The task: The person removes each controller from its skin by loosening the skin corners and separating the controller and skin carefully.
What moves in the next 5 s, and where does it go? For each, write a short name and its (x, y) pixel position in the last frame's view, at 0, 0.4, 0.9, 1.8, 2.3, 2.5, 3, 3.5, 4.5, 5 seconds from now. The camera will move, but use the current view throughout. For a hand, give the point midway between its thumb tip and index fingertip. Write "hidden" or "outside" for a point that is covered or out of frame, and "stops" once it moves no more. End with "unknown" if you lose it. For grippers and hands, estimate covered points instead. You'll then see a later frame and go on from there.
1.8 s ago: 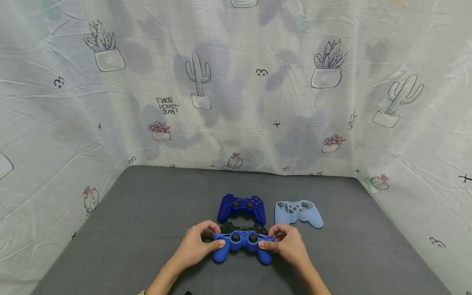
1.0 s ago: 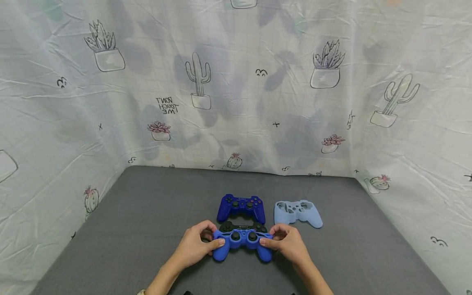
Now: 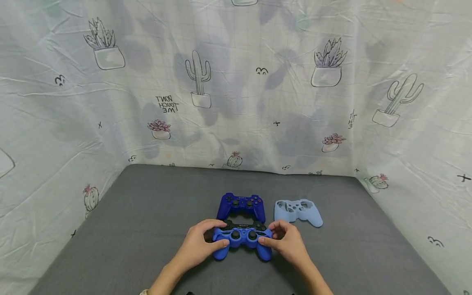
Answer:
right hand: (262, 236) (264, 233) (253, 230) (251, 231) (250, 234) (250, 233) (250, 234) (251, 235) (250, 243) (252, 238)

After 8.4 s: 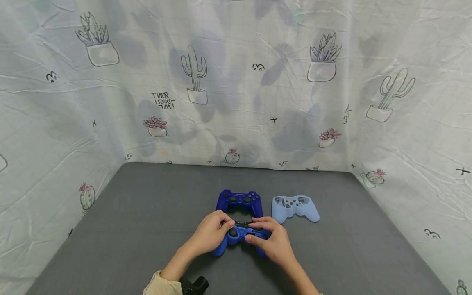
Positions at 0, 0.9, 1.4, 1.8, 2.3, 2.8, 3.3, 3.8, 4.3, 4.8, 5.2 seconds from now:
left hand: (231, 226) (231, 229) (230, 236) (228, 238) (229, 236) (230, 234) (225, 231) (218, 239) (217, 239) (217, 241) (215, 244)
right hand: (244, 233) (244, 233) (244, 234) (244, 234) (244, 233) (244, 233) (244, 234) (244, 233) (244, 233) (257, 238) (260, 243)

